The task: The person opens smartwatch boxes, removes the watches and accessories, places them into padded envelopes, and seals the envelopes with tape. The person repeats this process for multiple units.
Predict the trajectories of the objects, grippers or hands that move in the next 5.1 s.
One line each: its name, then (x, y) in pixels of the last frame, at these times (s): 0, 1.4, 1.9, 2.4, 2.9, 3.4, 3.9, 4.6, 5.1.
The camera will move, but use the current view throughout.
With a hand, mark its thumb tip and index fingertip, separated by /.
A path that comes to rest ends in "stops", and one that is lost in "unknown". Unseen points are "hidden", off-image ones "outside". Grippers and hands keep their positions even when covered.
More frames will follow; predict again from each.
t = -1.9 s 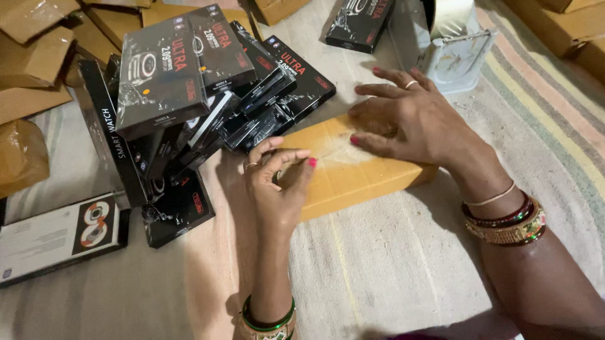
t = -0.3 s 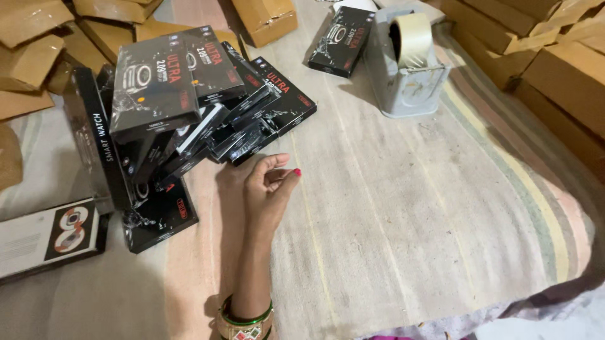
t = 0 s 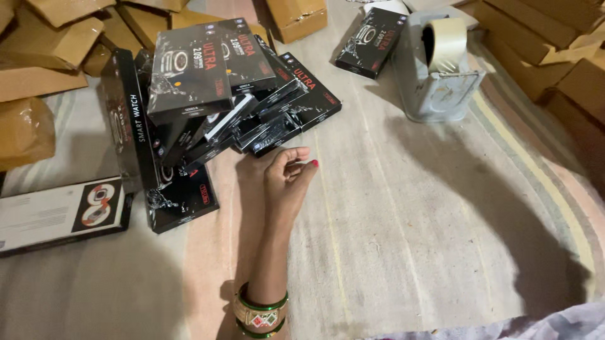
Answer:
black smartwatch box lid: (370, 42) (355, 64) (356, 97) (343, 105) (367, 83) (373, 94) stops
white smartwatch box tray: hidden hidden hidden (338, 132) (333, 134) (343, 134) (334, 128) (305, 118) (317, 129)
plain black watch strap half: hidden hidden hidden hidden (314, 118) (328, 117) (336, 125) (347, 136) (367, 102)
black watch strap half with buckle: hidden hidden hidden hidden (320, 135) (333, 133) hidden hidden hidden
silver smartwatch body: hidden hidden hidden hidden (360, 174) (365, 169) (355, 172) (342, 177) (342, 177)
white paper leaflet with QR codes: hidden hidden hidden hidden (342, 112) (353, 110) (349, 135) (340, 123) (340, 123)
left hand: (317, 165)/(310, 151) (325, 134)/(308, 115) (335, 137)/(330, 121) (331, 114)/(346, 117) (294, 106)/(329, 109) (299, 111)/(340, 115) (348, 121)/(308, 98) (271, 105)/(318, 93) (297, 114)/(325, 103)

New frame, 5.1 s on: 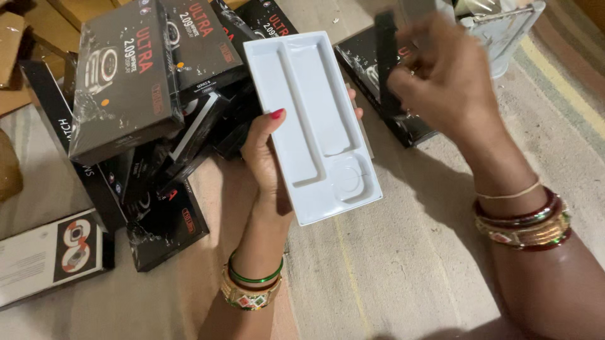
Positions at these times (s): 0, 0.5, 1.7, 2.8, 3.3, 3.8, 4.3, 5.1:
white smartwatch box tray: (313, 127) (333, 134) (276, 138) (259, 132) (274, 137) (309, 147) (279, 134) (290, 140)
plain black watch strap half: (387, 64) (308, 122) (253, 135) (244, 166) (263, 168) (292, 172) (267, 168) (278, 170)
black watch strap half with buckle: hidden hidden (378, 75) (232, 134) (246, 126) (282, 135) (251, 126) (263, 128)
white charging cable: hidden hidden hidden (331, 125) (346, 77) (330, 119) (303, 108) (316, 113)
silver smartwatch body: (354, 173) (354, 173) (354, 173) (354, 173) (354, 173) (355, 172) (356, 171) (404, 47)
left hand: (278, 114)/(322, 79) (272, 101)/(314, 87) (204, 102)/(293, 77) (180, 106)/(273, 75) (206, 108)/(283, 88) (248, 106)/(288, 95) (206, 110)/(289, 83) (223, 103)/(304, 79)
right hand: (400, 78)/(400, 40) (323, 127)/(325, 114) (379, 76)/(374, 73) (350, 110)/(344, 97) (361, 94)/(357, 81) (346, 92)/(355, 67) (357, 194)/(345, 162) outside/(403, 25)

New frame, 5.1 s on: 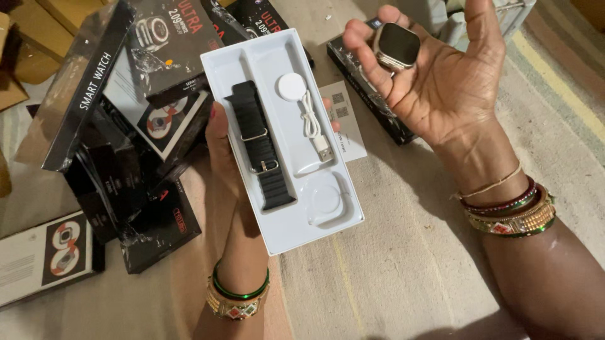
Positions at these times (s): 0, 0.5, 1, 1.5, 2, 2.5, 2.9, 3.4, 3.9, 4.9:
black smartwatch box lid: (380, 83) (380, 83) (380, 83) (380, 83) (380, 83) (380, 83) (380, 83) (380, 83) (380, 83) (364, 90)
white smartwatch box tray: (282, 142) (294, 148) (296, 149) (301, 143) (299, 140) (314, 141) (324, 149) (310, 152) (327, 161) (329, 155)
plain black watch strap half: (269, 172) (277, 176) (278, 177) (291, 168) (293, 165) (303, 166) (310, 171) (299, 178) (311, 174) (317, 169)
black watch strap half with buckle: (254, 129) (266, 133) (269, 134) (273, 139) (273, 137) (290, 135) (300, 139) (285, 144) (301, 148) (303, 144)
white charging cable: (307, 113) (319, 122) (321, 124) (313, 111) (309, 110) (328, 119) (343, 130) (335, 131) (344, 139) hidden
silver smartwatch body: (397, 45) (445, 70) (413, 88) (369, 128) (356, 171) (355, 183) (358, 196) (355, 202) (364, 196) (367, 190)
white paper leaflet with QR codes: (344, 121) (344, 121) (344, 121) (344, 121) (344, 121) (344, 121) (350, 105) (356, 89) (381, 84) (333, 146)
left hand: (212, 105)/(295, 79) (228, 104)/(308, 83) (235, 107)/(307, 85) (242, 114)/(283, 90) (237, 120)/(274, 90) (259, 111)/(286, 103) (272, 109)/(298, 100) (249, 110)/(291, 84) (269, 113)/(303, 106) (265, 107)/(308, 101)
right hand: outside/(395, 24) (480, 3)/(392, 31) (405, 31)/(369, 71) (357, 107)/(354, 88) (334, 136)/(336, 128) (360, 181)/(345, 155) (377, 118)/(394, 62) (350, 128)/(361, 100) (378, 98)/(373, 63) (356, 121)/(393, 63)

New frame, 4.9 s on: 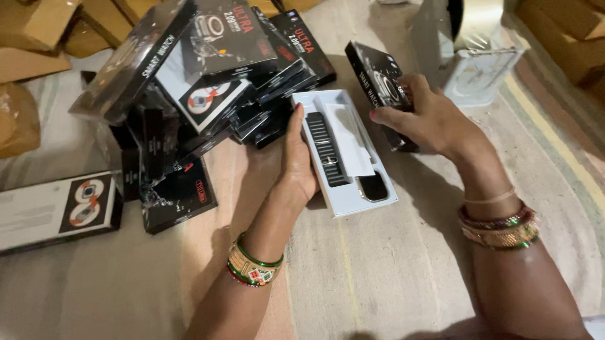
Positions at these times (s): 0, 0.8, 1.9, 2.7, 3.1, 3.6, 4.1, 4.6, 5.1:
black smartwatch box lid: (386, 94) (352, 143) (381, 122) (380, 127) (378, 123) (399, 89) (453, 46) (458, 56) (444, 61)
yellow cardboard mailer with end flap: hidden hidden outside outside outside (330, 91) (341, 167) (346, 175) (340, 180)
left hand: (298, 105)/(331, 107) (328, 107)/(356, 113) (324, 64)/(317, 68) outside outside (245, 122)/(250, 89) (308, 203)/(296, 166) (382, 153)/(365, 131) (387, 162)/(354, 151)
right hand: (372, 124)/(404, 86) (332, 178)/(356, 101) (383, 98)/(389, 93) (378, 96)/(380, 86) (380, 95)/(381, 85) (408, 70)/(423, 50) (481, 38)/(514, 10) (486, 48)/(525, 20) (472, 55)/(523, 29)

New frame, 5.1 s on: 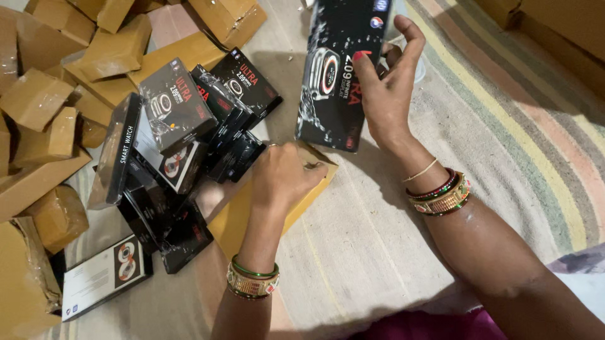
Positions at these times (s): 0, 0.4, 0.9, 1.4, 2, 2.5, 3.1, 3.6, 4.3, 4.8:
black smartwatch box lid: (342, 68) (324, 90) (350, 107) (325, 137) hidden hidden hidden hidden hidden hidden
yellow cardboard mailer with end flap: (269, 203) (263, 209) (258, 216) (251, 220) (252, 218) (248, 220) (250, 222) (250, 215) (273, 198) (274, 203)
left hand: (325, 168)/(298, 165) (336, 175)/(295, 150) (338, 175)/(282, 140) (335, 182)/(281, 141) (337, 191)/(290, 141) (335, 187)/(292, 139) (336, 182)/(293, 134) (334, 176)/(291, 138) (357, 171)/(312, 123) (362, 173)/(306, 113)
right hand: (360, 57)/(396, 21) (341, 85)/(372, 47) (365, 109)/(403, 54) (355, 123)/(367, 100) (327, 170)/(327, 169) (331, 165)/(315, 149) (336, 162)/(334, 135) (332, 155)/(335, 134) (350, 139)/(358, 127) (330, 131)/(327, 127)

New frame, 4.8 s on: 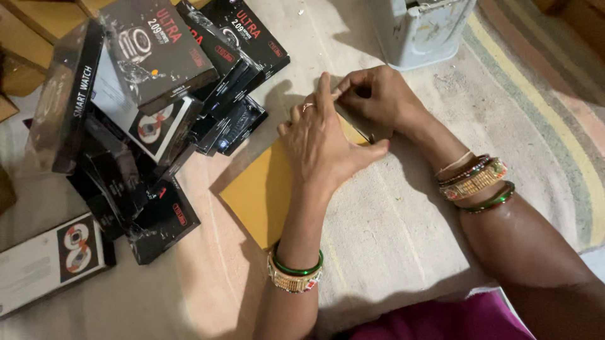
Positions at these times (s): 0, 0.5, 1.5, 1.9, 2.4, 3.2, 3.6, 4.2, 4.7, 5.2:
yellow cardboard mailer with end flap: (288, 179) (292, 174) (292, 168) (288, 170) (303, 154) (302, 152) (298, 150) (302, 160) (309, 163) (309, 167)
strip of clear tape: hidden hidden hidden hidden hidden outside outside (448, 37) (360, 50) (317, 89)
left hand: (382, 151)/(323, 74) (383, 149)/(334, 103) (379, 156)/(337, 90) (372, 148)/(339, 101) (361, 95)/(309, 70) (353, 102)/(312, 72) (351, 99)/(310, 73) (314, 120)/(298, 86) (322, 124)/(307, 85) (325, 127)/(308, 80)
right hand: (345, 99)/(341, 94) (364, 91)/(358, 91) (359, 115)/(357, 119) (364, 123)/(351, 118) (404, 58)/(407, 40) outside outside (445, 40)/(451, 40) (358, 64)/(358, 63) (320, 88)/(333, 43)

